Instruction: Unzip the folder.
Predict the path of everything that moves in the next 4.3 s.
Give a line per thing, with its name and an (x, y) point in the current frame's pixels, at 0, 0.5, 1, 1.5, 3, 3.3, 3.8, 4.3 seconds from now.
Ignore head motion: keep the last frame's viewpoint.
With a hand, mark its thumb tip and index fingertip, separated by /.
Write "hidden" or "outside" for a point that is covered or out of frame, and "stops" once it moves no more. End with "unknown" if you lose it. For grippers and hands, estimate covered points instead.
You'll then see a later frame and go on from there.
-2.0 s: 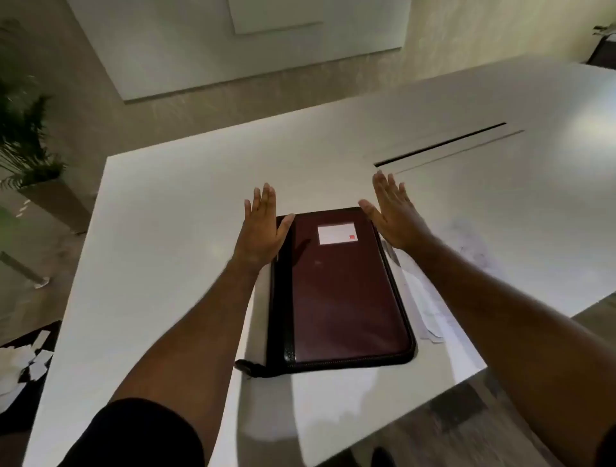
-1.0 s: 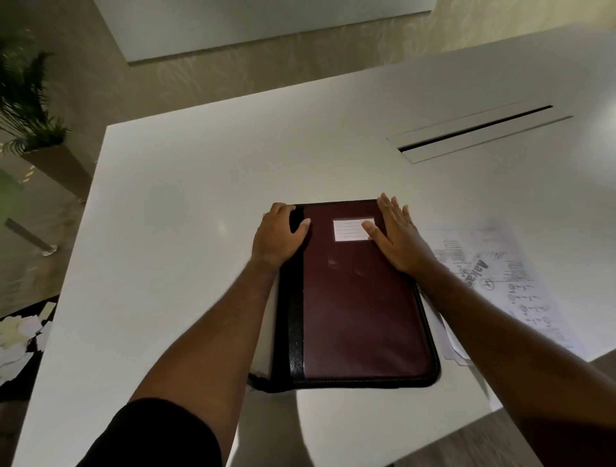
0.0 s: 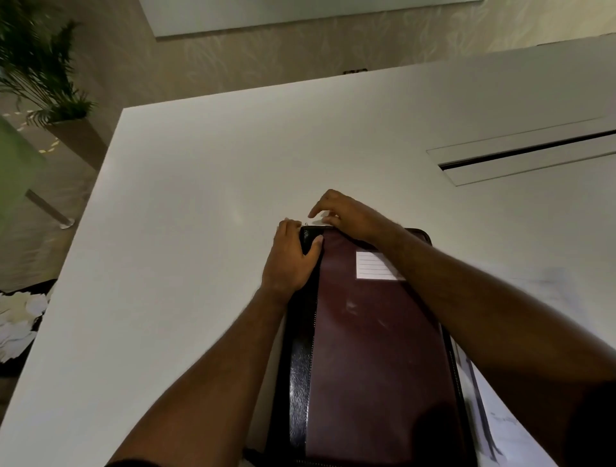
left hand: (319, 236)/(305, 232) (316, 236)/(304, 235) (323, 237)/(307, 220) (311, 232)/(309, 225) (312, 234)/(308, 224) (313, 234)/(308, 223) (375, 227)/(369, 228) (417, 238)/(408, 228)
right hand: (324, 221)/(313, 219) (314, 227)/(308, 229) (319, 229)/(318, 230) (338, 224)/(331, 226) (428, 231)/(420, 233) (431, 233)/(425, 234) (428, 236)/(422, 236) (432, 236)/(427, 237)

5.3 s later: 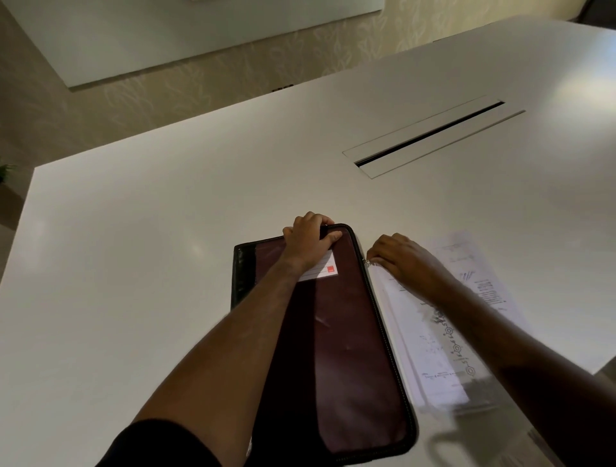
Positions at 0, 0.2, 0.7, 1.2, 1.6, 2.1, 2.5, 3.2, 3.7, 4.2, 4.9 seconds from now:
maroon zip folder: (325, 342) (323, 341) (320, 341) (318, 342) (317, 343) (318, 346) (316, 345) (313, 356) (313, 357) (314, 358) (310, 351)
left hand: (339, 230)/(330, 223) (338, 230)/(330, 224) (338, 231)/(330, 226) (339, 233)/(331, 228) (339, 234)/(330, 228) (339, 235)/(330, 230) (339, 235)/(330, 229) (390, 397)/(378, 404) outside (409, 466)/(392, 462) outside
right hand: (374, 256)/(369, 261) (376, 263)/(371, 268) (386, 287)/(380, 292) (399, 325)/(395, 330) (415, 363)/(407, 368) (438, 410)/(426, 416) (425, 455)/(417, 452) (415, 461)/(411, 449) (422, 462)/(409, 458) (437, 457)/(421, 442) (429, 446)/(398, 422)

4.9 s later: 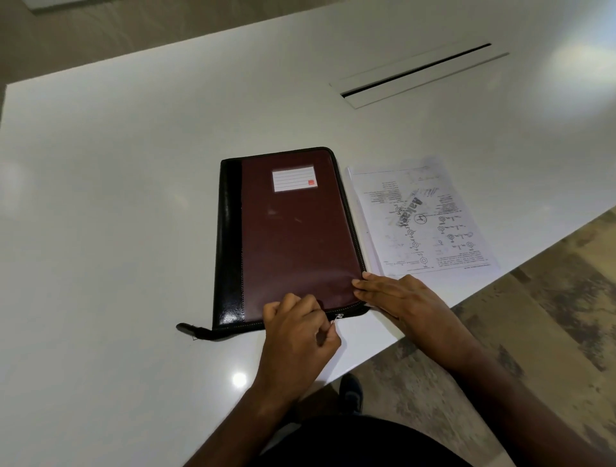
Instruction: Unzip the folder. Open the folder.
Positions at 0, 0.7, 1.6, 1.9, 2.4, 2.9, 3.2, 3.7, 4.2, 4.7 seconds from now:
maroon zip folder: (289, 237) (289, 234) (289, 237) (288, 236) (295, 239) (296, 238) (281, 221) (201, 242) (190, 249) (213, 255)
left hand: (331, 325)/(322, 334) (263, 335)/(254, 344) (184, 346)/(174, 354) (168, 326)/(173, 332) (220, 228)/(210, 211) (232, 216)/(222, 205) (230, 183)/(218, 171) (137, 105)/(157, 101) (39, 173)/(52, 149) (58, 237)/(77, 223)
right hand: (383, 312)/(359, 292) (378, 305)/(357, 290) (381, 310)/(361, 295) (381, 305)/(366, 287) (341, 235)/(354, 220) (338, 207)/(339, 209) (329, 137)/(307, 155) (142, 81)/(142, 118) (176, 196)/(181, 180) (244, 240)/(262, 204)

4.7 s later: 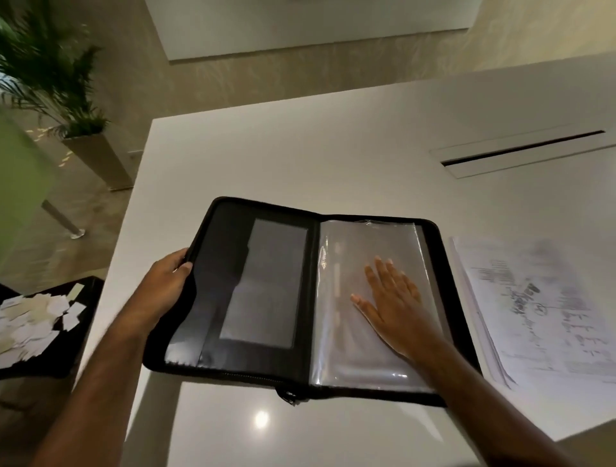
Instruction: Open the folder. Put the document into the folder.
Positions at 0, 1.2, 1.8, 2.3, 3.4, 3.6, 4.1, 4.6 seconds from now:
maroon zip folder: (313, 303) (325, 284) stops
stack of printed papers: (537, 310) (537, 310) (537, 310) (537, 311) outside outside outside outside
left hand: (191, 262)/(207, 252) (499, 297)/(477, 265) (506, 273)/(490, 283) (517, 280)/(511, 272) (573, 238)/(571, 219) (586, 214)/(584, 202) outside/(604, 173) (590, 217)/(593, 204)
right hand: (357, 298)/(369, 262) (531, 300)/(549, 283) (544, 313)/(578, 300) (555, 305)/(580, 294) outside outside outside outside

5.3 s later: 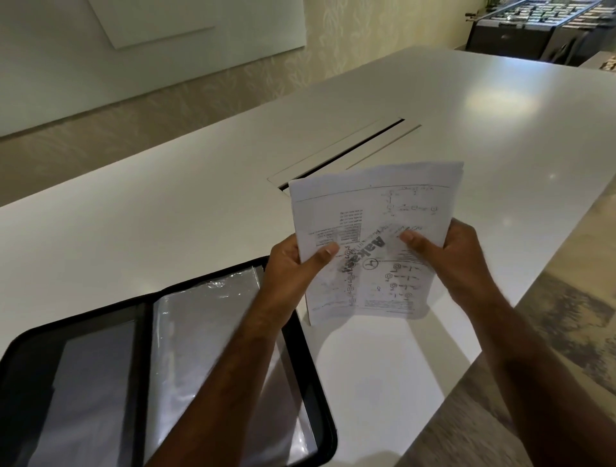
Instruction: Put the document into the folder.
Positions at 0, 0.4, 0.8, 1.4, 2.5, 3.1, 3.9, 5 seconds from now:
maroon zip folder: (150, 381) (150, 381) (150, 381) (150, 381) (149, 413) (157, 408) (146, 393) (168, 356)
stack of printed papers: (372, 246) (374, 250) (372, 256) (320, 283) (224, 336) (205, 339) (242, 331) (248, 356)
left hand: (334, 243)/(333, 228) (338, 240)/(333, 224) (345, 263)/(337, 248) (289, 281)/(282, 264) (22, 400)/(2, 400) (26, 398)/outside (78, 307)/(46, 283) (164, 252)/(158, 213)
right hand: (406, 228)/(404, 212) (398, 234)/(403, 215) (387, 252)/(393, 237) (337, 273)/(342, 265) (235, 320)/(237, 310) (216, 319)/(218, 305) (250, 314)/(255, 304) (254, 334)/(258, 322)

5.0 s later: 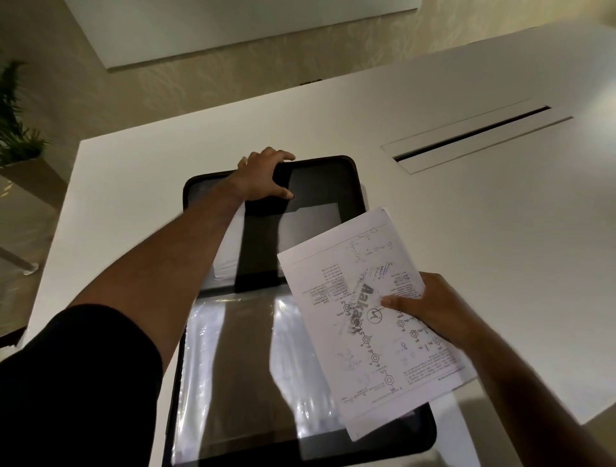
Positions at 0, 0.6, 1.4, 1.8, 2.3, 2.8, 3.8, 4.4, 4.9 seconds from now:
maroon zip folder: (274, 294) (280, 299) (280, 299) (284, 298) stops
stack of printed papers: (371, 316) (409, 316) (481, 323) (502, 327) (511, 336) (478, 336) (454, 333) (428, 323) (424, 321)
left hand: (292, 197)/(291, 158) (304, 271)/(303, 264) (372, 333)/(372, 339) (382, 333)/(377, 331) (367, 313)/(367, 320) (372, 313)/(367, 318) (371, 297)/(366, 304) (387, 304)/(373, 306) (384, 316)/(376, 320)
right hand: (382, 297)/(384, 287) (421, 297)/(425, 280) (493, 305)/(495, 284) (512, 309)/(509, 284) (513, 313)/(508, 288) (469, 316)/(451, 290) (404, 300)/(380, 281) (366, 273)/(366, 251) (411, 272)/(427, 266)

